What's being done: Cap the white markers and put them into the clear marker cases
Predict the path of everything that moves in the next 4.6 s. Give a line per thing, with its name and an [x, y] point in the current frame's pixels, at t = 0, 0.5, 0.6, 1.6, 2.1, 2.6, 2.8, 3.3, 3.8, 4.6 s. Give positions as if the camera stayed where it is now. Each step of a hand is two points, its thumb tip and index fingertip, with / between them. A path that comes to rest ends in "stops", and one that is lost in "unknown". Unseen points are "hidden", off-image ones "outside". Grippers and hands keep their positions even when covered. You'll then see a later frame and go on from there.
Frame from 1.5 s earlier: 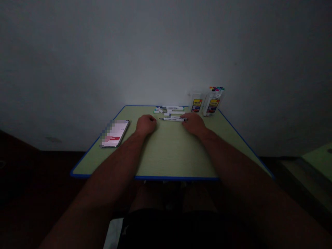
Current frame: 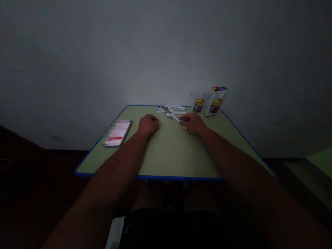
white marker cap with blue top: hidden hidden hidden hidden [158, 115] [161, 118] [164, 119] [166, 117] [166, 117] [168, 118]
left hand: [156, 121]/[157, 122] [156, 121]/[157, 122] [157, 121]/[158, 122] [162, 120]/[167, 113] [159, 117]/[159, 115] [164, 115]/[162, 115] [167, 117]/[165, 116] [169, 119]/[166, 116] [170, 121]/[167, 117] [172, 123]/[168, 118]
right hand: [181, 122]/[179, 119] [183, 119]/[180, 117] [183, 119]/[180, 118] [182, 119]/[179, 117] [182, 121]/[178, 118] [179, 120]/[177, 117] [179, 120]/[177, 117] [182, 119]/[181, 108] [182, 118]/[180, 112] [181, 117]/[184, 113]

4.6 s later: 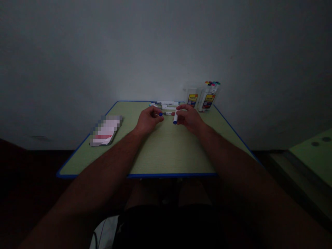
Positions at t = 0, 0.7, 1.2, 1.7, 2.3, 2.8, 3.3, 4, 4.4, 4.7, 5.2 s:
white marker cap with blue top: [160, 114] [160, 114] [160, 115] [161, 115] [160, 115] [160, 115] [160, 116] [160, 115] [156, 111] [154, 108] [154, 108]
left hand: [164, 119]/[161, 114] [164, 119]/[161, 115] [165, 119]/[161, 115] [164, 119]/[161, 115] [165, 119]/[159, 115] [165, 118]/[158, 115] [166, 119]/[160, 116] [166, 117]/[160, 114] [163, 114]/[155, 111] [158, 111]/[152, 108] [155, 109]/[151, 107]
right hand: [174, 113]/[177, 109] [176, 115]/[175, 109] [175, 115]/[175, 109] [175, 116]/[174, 109] [175, 116]/[174, 110] [175, 117]/[174, 110] [175, 116]/[174, 110] [175, 114]/[175, 108] [176, 115]/[177, 106] [174, 117]/[171, 112] [172, 123]/[167, 118]

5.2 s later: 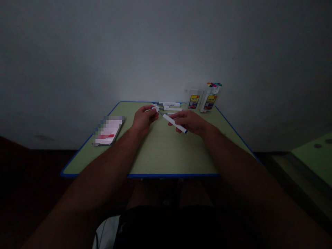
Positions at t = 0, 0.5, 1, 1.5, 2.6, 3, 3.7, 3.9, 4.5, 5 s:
white marker with blue end: [174, 123] [174, 123] [174, 122] [174, 123] [166, 116] [167, 116] [171, 115] [171, 115] [174, 116] [175, 117]
white marker cap with blue top: [156, 109] [157, 111] [159, 112] [161, 112] [152, 108] [151, 108] [159, 111] [158, 111] [158, 117] [159, 118]
left hand: [157, 110]/[153, 108] [159, 111]/[156, 109] [161, 113]/[158, 109] [162, 113]/[159, 109] [155, 110]/[150, 107] [155, 110]/[150, 108] [165, 114]/[158, 110] [164, 114]/[158, 110] [163, 121]/[160, 118] [164, 121]/[161, 119]
right hand: [174, 123]/[169, 119] [174, 124]/[169, 119] [174, 123]/[169, 119] [174, 124]/[169, 119] [171, 115]/[172, 117] [174, 110]/[172, 116] [176, 118]/[176, 117] [176, 119]/[176, 118] [180, 117]/[177, 116] [180, 117]/[178, 117]

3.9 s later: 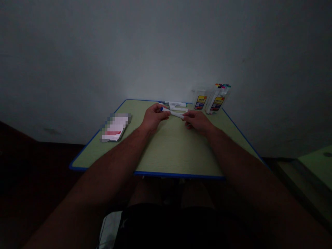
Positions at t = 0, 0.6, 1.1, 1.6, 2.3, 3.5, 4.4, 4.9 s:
white marker with blue end: [177, 115] [180, 116] [181, 117] [180, 116] [182, 113] [177, 113] [172, 114] [167, 115]
white marker cap with blue top: [164, 110] [164, 116] [165, 118] [165, 117] [169, 113] [162, 113] [160, 104] [165, 98]
left hand: [171, 113]/[165, 110] [169, 120]/[166, 117] [170, 121]/[167, 118] [170, 120]/[167, 119] [173, 117]/[172, 112] [167, 116]/[166, 112] [170, 113]/[168, 113] [170, 110]/[166, 113]

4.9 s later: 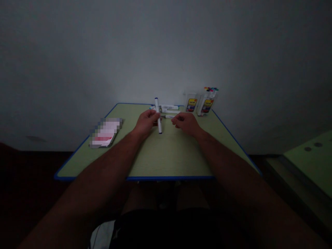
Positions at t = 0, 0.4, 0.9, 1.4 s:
white marker with blue end: [159, 118] [168, 117] [170, 116] [185, 108]
white marker cap with blue top: [157, 102] [175, 112] [182, 110] [196, 102]
left hand: [161, 113]/[158, 116] [166, 121]/[166, 119] [164, 121]/[165, 119] [165, 128]/[167, 121]
right hand: [171, 119]/[173, 123] [173, 114]/[175, 115] [182, 107]/[184, 109] [200, 99]/[200, 100]

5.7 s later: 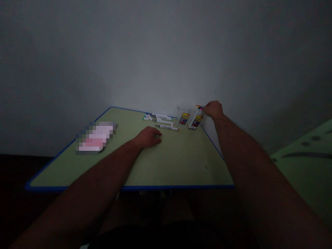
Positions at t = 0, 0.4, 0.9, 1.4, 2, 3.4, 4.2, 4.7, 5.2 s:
white marker with dark olive end: [167, 127] [167, 127] [167, 127] [167, 127] [167, 129] [166, 130] [178, 125] [174, 129] [174, 129]
left hand: [160, 140]/[161, 135] [160, 140]/[161, 135] [160, 138]/[160, 134] [154, 133]/[152, 131] [153, 133]/[152, 131] [154, 133]/[152, 131] [153, 133]/[152, 131] [152, 132]/[150, 130] [152, 121]/[155, 118]
right hand: [205, 109]/[205, 109] [206, 108]/[206, 107] [189, 110]/[189, 115] [175, 129]/[173, 125] [169, 132]/[167, 125] [169, 132]/[167, 128] [177, 125]/[175, 124] [173, 128]/[172, 126] [172, 127]/[171, 125]

